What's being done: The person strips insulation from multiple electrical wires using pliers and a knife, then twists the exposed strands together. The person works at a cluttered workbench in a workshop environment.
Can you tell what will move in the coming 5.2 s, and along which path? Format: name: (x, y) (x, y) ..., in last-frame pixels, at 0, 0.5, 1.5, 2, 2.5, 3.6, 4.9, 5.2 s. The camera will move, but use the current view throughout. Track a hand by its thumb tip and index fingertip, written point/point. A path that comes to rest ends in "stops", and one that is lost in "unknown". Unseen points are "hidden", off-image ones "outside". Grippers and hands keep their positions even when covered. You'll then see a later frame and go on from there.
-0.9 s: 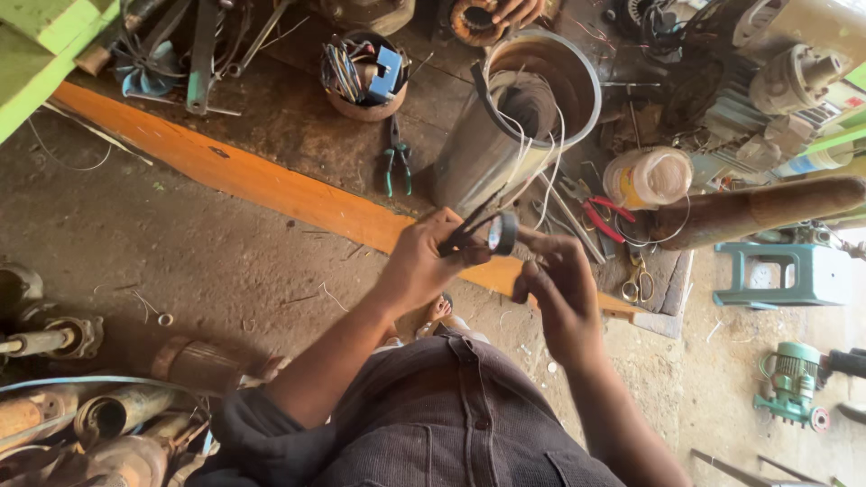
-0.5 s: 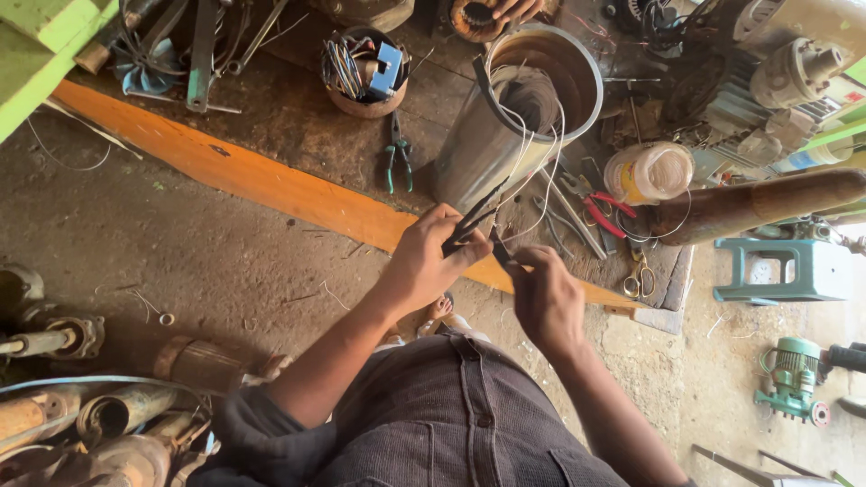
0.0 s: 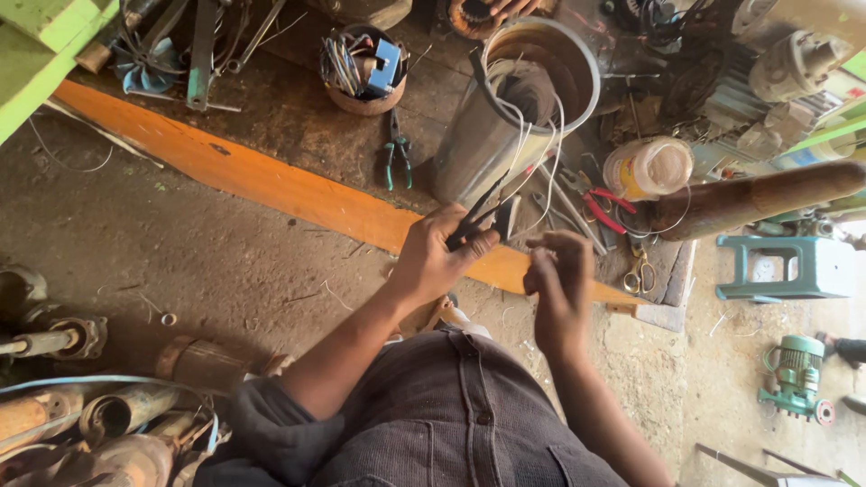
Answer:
roll of black electrical tape: (506, 219) (516, 250) hidden hidden hidden hidden hidden hidden
black cable spliced to white wires: (475, 216) (487, 213) (482, 209) (457, 214) (476, 215) (471, 178) (466, 183) (453, 217)
left hand: (494, 239)/(476, 241) (513, 240)/(491, 235) (500, 232)/(500, 254) (477, 247)/(461, 237) (492, 263)/(469, 263) (462, 196)/(454, 191) (434, 216)/(429, 234) (422, 237)/(426, 231)
right hand: (531, 252)/(538, 233) (512, 262)/(516, 238) (539, 218)/(534, 198) (526, 242)/(524, 218) (559, 130)/(549, 103) (549, 142)/(554, 134) (510, 149)/(532, 118) (482, 205)/(432, 210)

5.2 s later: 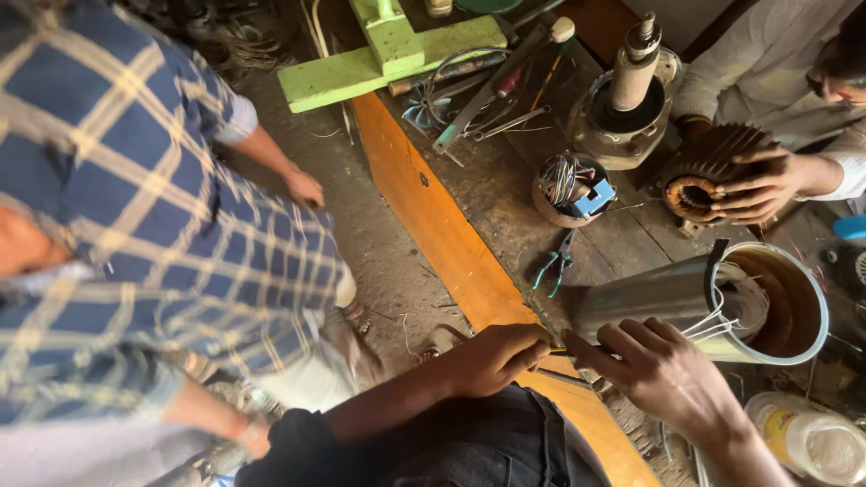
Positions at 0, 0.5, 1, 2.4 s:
black cable spliced to white wires: (582, 353) (564, 353) (543, 343) (579, 363)
left hand: (545, 352)/(549, 348) (522, 368)/(521, 364) (492, 389)/(494, 378) (532, 396)/(509, 370)
right hand: (613, 359)/(567, 335) (582, 358)/(585, 341) (678, 403)/(698, 387) (557, 417)/(567, 409)

